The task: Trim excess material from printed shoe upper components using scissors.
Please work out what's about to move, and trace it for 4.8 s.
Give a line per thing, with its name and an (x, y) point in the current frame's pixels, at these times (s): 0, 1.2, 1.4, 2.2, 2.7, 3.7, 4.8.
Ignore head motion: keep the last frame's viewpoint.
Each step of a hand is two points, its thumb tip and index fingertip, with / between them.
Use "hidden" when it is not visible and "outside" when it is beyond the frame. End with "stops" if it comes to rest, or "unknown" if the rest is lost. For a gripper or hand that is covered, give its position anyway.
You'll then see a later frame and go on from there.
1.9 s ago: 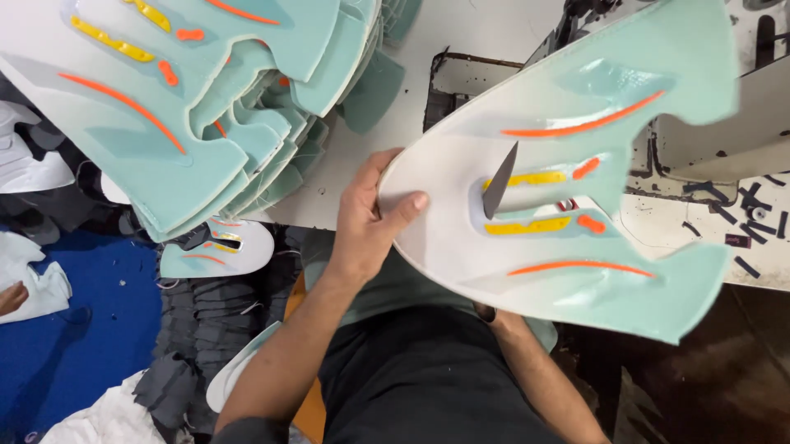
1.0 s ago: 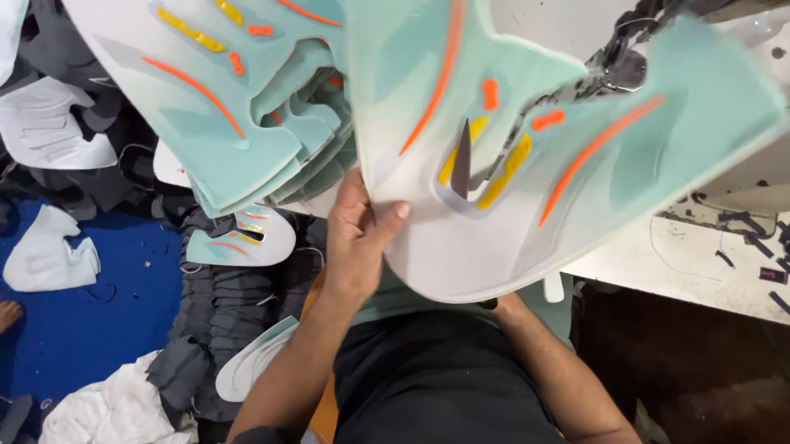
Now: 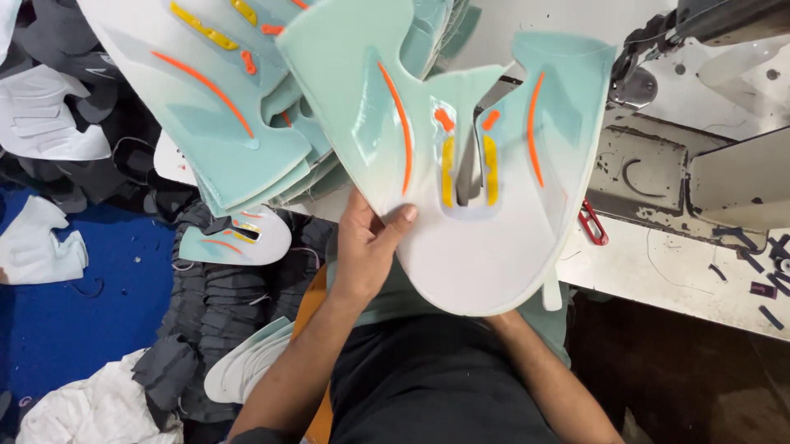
black-handled scissors: (468, 179) (406, 240) (399, 236) (466, 209) (460, 215) stops
mint and white shoe upper: (467, 166) (411, 232) (410, 230) (483, 196) (464, 209) (465, 226) (446, 256)
left hand: (411, 209)/(396, 171) (361, 244)/(361, 230) (360, 245)/(360, 242) (437, 202)/(432, 177) (420, 215)/(420, 197) (418, 222)/(417, 205) (406, 223)/(413, 198)
right hand: (456, 262)/(455, 238) (522, 249)/(527, 227) (522, 248)/(528, 226) (490, 276)/(492, 254) (488, 287)/(488, 265) (506, 294)/(504, 271) (493, 277)/(491, 255)

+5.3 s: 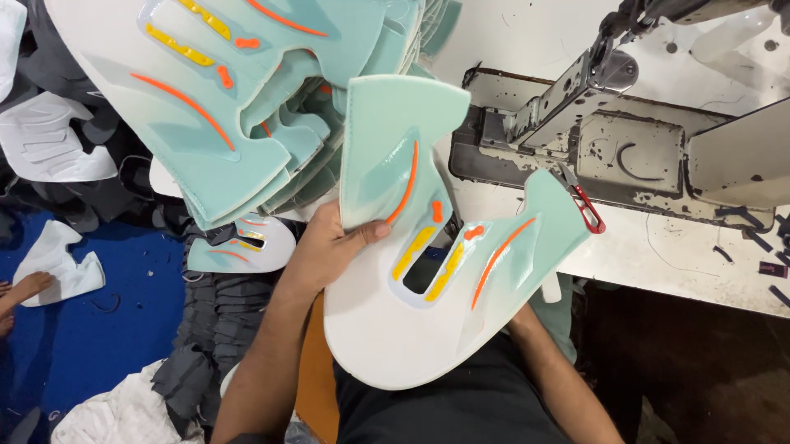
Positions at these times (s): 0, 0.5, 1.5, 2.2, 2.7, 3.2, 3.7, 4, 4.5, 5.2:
black-handled scissors: (449, 232) (442, 222) (454, 227) (428, 216) (441, 205) (444, 218) (451, 235) (447, 240) stops
mint and white shoe upper: (204, 55) (204, 55) (183, 57) (349, 128) (362, 138) (381, 148) (408, 159) (408, 168) (414, 173) (439, 187)
right hand: (483, 273)/(481, 249) (429, 255)/(436, 258) (438, 259)/(442, 265) (425, 300)/(416, 261) (419, 274)/(419, 258) (432, 273)/(440, 271) (449, 277)/(449, 269) (455, 290)/(458, 280) (447, 284)/(453, 279) (437, 287)/(435, 279)

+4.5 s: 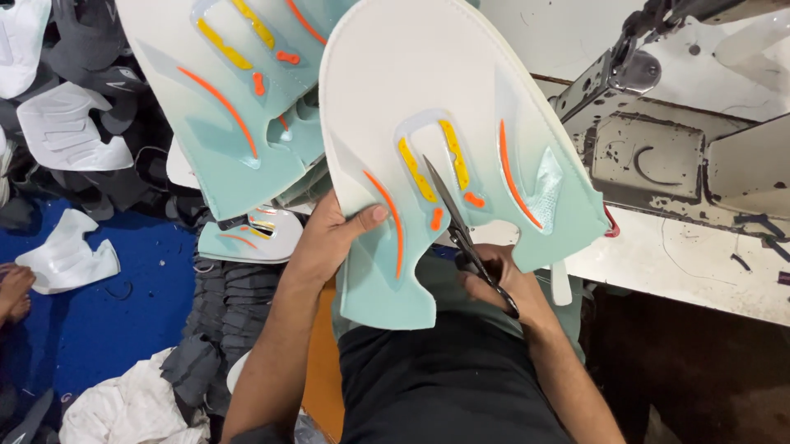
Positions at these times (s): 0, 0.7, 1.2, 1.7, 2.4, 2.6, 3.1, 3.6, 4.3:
black-handled scissors: (462, 234) (468, 238) (472, 234) (495, 230) (515, 191) (527, 183) (490, 188) (445, 185) (441, 195)
mint and white shoe upper: (438, 166) (465, 182) (473, 188) (502, 207) (533, 203) (540, 198) (508, 206) (480, 196) (474, 197)
left hand: (385, 207)/(388, 183) (403, 195)/(392, 162) (412, 202)/(404, 172) (444, 177)/(437, 138) (461, 191)/(457, 159) (461, 173)/(461, 143) (417, 188)/(414, 145) (380, 219)/(369, 183) (361, 207)/(342, 169)
right hand: (461, 281)/(468, 275) (453, 282)/(450, 275) (458, 278)/(460, 274) (470, 283)/(464, 262) (477, 267)/(476, 241) (481, 265)/(478, 241) (450, 262)/(447, 244) (424, 271)/(424, 258) (454, 284)/(456, 249)

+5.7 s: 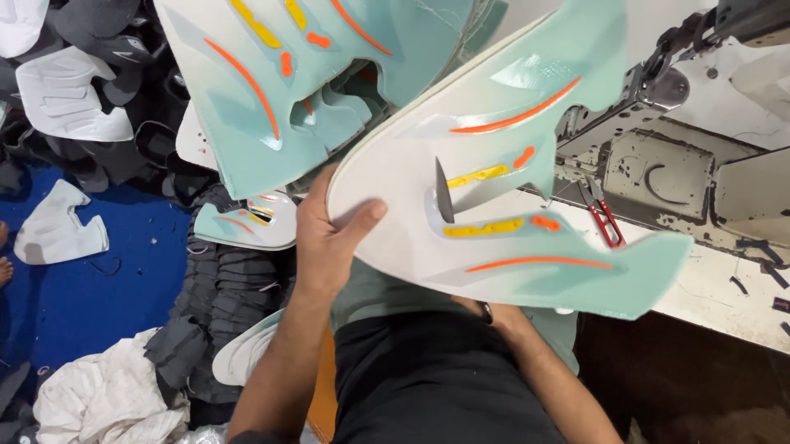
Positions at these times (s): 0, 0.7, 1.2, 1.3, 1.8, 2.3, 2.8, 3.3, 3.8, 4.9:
black-handled scissors: (444, 203) (456, 208) (460, 202) (463, 202) (475, 190) (472, 192) (479, 197) (483, 193) (482, 199) (481, 220)
mint and white shoe upper: (488, 197) (491, 201) (496, 189) (495, 187) (482, 157) (473, 167) (483, 184) (487, 186) (487, 203) (483, 239)
left hand: (386, 205)/(370, 167) (401, 211)/(390, 172) (409, 211)/(402, 175) (415, 207)/(407, 170) (419, 213)/(414, 187) (419, 205)/(409, 178) (429, 214)/(422, 187) (432, 214)/(430, 191) (435, 227)/(434, 202) (425, 233)/(429, 211)
right hand: (456, 296)/(454, 272) (458, 293)/(458, 262) (457, 280)/(457, 251) (457, 280)/(458, 252) (461, 277)/(462, 253) (480, 282)/(481, 263) (485, 281)/(486, 266) (486, 282)/(487, 270) (486, 284)/(486, 274) (487, 283)/(489, 280)

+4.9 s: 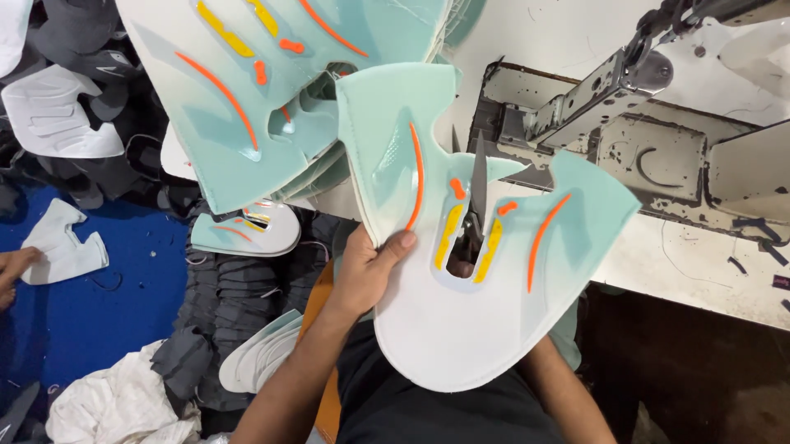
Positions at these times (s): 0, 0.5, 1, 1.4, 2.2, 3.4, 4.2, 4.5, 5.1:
black-handled scissors: (474, 216) (474, 211) (465, 215) (455, 223) (466, 213) (448, 223) (455, 211) (459, 208) (468, 232)
mint and white shoe upper: (469, 237) (456, 246) (440, 259) (241, 220) hidden hidden hidden hidden hidden
mint and white shoe upper: (257, 52) (257, 52) (257, 52) (257, 52) (257, 52) (363, 115) (390, 130) (398, 138) (426, 152)
left hand: (410, 235)/(414, 212) (399, 235)/(406, 211) (389, 246)/(400, 219) (155, 251)/(119, 217) (102, 173)/(91, 167) (356, 200)/(318, 162) (379, 208)/(353, 175) (387, 213)/(363, 182) (400, 221)/(382, 188)
right hand: (484, 278)/(486, 275) (481, 274)/(483, 275) (468, 258)/(471, 262) (457, 259)/(461, 264) (452, 241)/(449, 254) (435, 303)/(424, 275) (439, 289)/(440, 262) (439, 279)/(440, 266) (445, 272)/(446, 271)

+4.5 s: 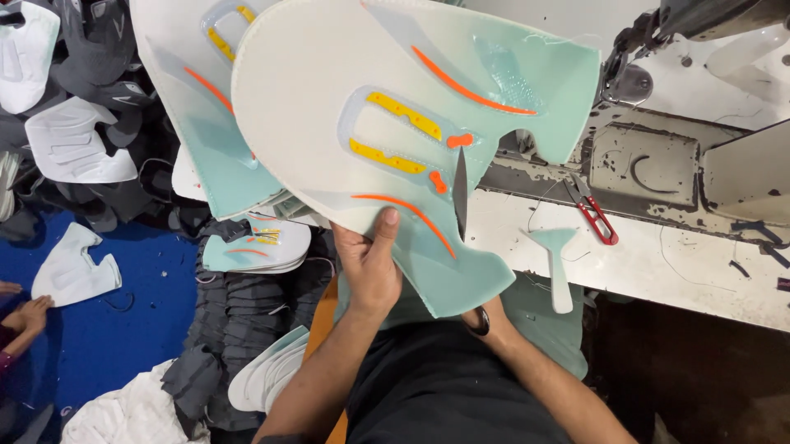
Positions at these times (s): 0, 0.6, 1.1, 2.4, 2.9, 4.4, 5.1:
black-handled scissors: (462, 212) (471, 235) (478, 241) (465, 248) (475, 245) (484, 235) (496, 195)
mint and white shoe upper: (401, 142) (429, 154) (441, 163) (443, 178) (467, 196) (479, 216) (513, 215)
left hand: (393, 214)/(369, 185) (406, 221)/(386, 191) (400, 216)/(392, 189) (398, 181)/(371, 150) (412, 198)/(397, 167) (427, 203)/(420, 176) (449, 221)/(446, 194)
right hand: (444, 283)/(444, 270) (450, 275)/(451, 274) (471, 291)/(463, 280) (469, 296)/(444, 302) (455, 288)/(456, 288) (457, 290)/(456, 259) (465, 275)/(463, 258)

